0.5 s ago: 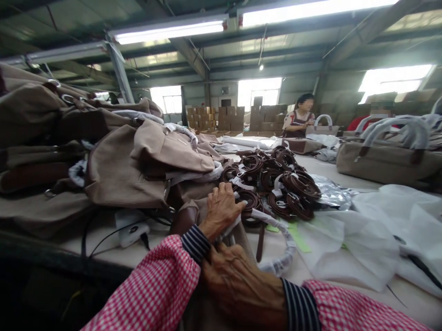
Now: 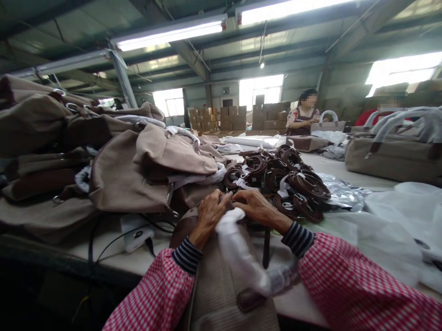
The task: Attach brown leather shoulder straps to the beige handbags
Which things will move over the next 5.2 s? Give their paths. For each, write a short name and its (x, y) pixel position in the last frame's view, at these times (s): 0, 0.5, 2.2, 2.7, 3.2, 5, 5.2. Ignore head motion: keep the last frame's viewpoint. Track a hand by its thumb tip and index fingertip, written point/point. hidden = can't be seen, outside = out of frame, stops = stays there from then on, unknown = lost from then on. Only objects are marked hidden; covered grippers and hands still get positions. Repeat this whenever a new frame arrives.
beige handbag with wrapped handles: (224, 276) (224, 269) (237, 272) (227, 254) (227, 250) (214, 267) (218, 258)
left hand: (229, 198)/(227, 201) (223, 190)/(219, 200) (242, 182)/(238, 191) (243, 171)/(237, 179) (255, 267)/(264, 264) unknown
right hand: (234, 203)/(234, 206) (233, 199)/(229, 204) (296, 265)/(280, 239) (238, 287)/(232, 268) (245, 311)/(234, 282) (232, 218)/(230, 218) (227, 215)/(228, 218)

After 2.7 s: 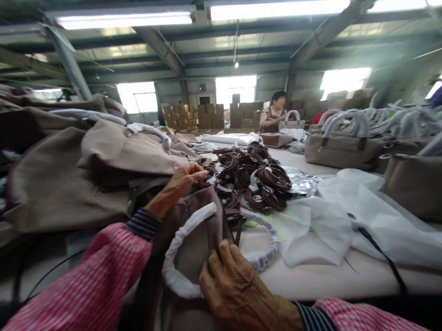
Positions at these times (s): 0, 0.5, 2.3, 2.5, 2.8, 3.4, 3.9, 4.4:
beige handbag with wrapped handles: (193, 257) (192, 253) (183, 273) (186, 263) (183, 275) (178, 287) (181, 283) (178, 282)
left hand: (208, 170)/(204, 178) (222, 264)/(230, 258) unknown
right hand: (206, 287)/(201, 269) (206, 311)/(199, 285) (202, 219)/(201, 219) (197, 216)/(198, 219) (198, 213)/(199, 216) (202, 214)/(204, 217) (202, 212)/(201, 212) (199, 210)/(199, 212)

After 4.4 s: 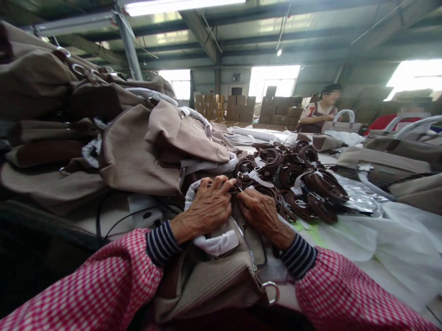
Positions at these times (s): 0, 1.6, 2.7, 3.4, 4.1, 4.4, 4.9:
beige handbag with wrapped handles: (218, 262) (218, 248) (224, 264) (222, 263) (217, 270) (213, 274) (212, 273)
right hand: (241, 201)/(239, 203) (237, 225)/(240, 227) (331, 236)/(335, 249) (244, 214)/(251, 218) (235, 212)/(234, 213) (238, 214)/(236, 212) (233, 243)/(231, 240)

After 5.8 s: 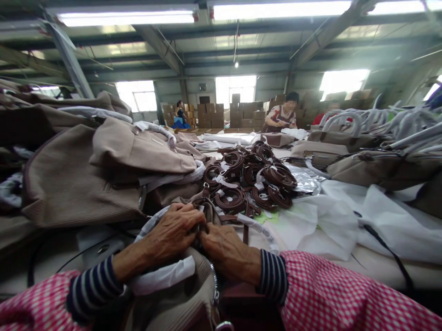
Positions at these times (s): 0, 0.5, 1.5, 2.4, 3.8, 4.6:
beige handbag with wrapped handles: (183, 280) (190, 252) (195, 275) (204, 277) (203, 281) (204, 268)
coiled brown leather strap: (229, 199) (229, 199) (229, 199) (233, 196) (245, 205) (256, 206)
left hand: (194, 228)/(204, 228) (199, 238)/(202, 240) (205, 242)/(204, 246) (207, 235)/(205, 238) (208, 234)/(205, 238) (213, 236)/(206, 237)
right hand: (206, 255)/(203, 246) (204, 261)/(203, 254) (245, 234)/(245, 241) (247, 200)/(237, 205) (248, 217)/(240, 213) (319, 231)/(318, 238)

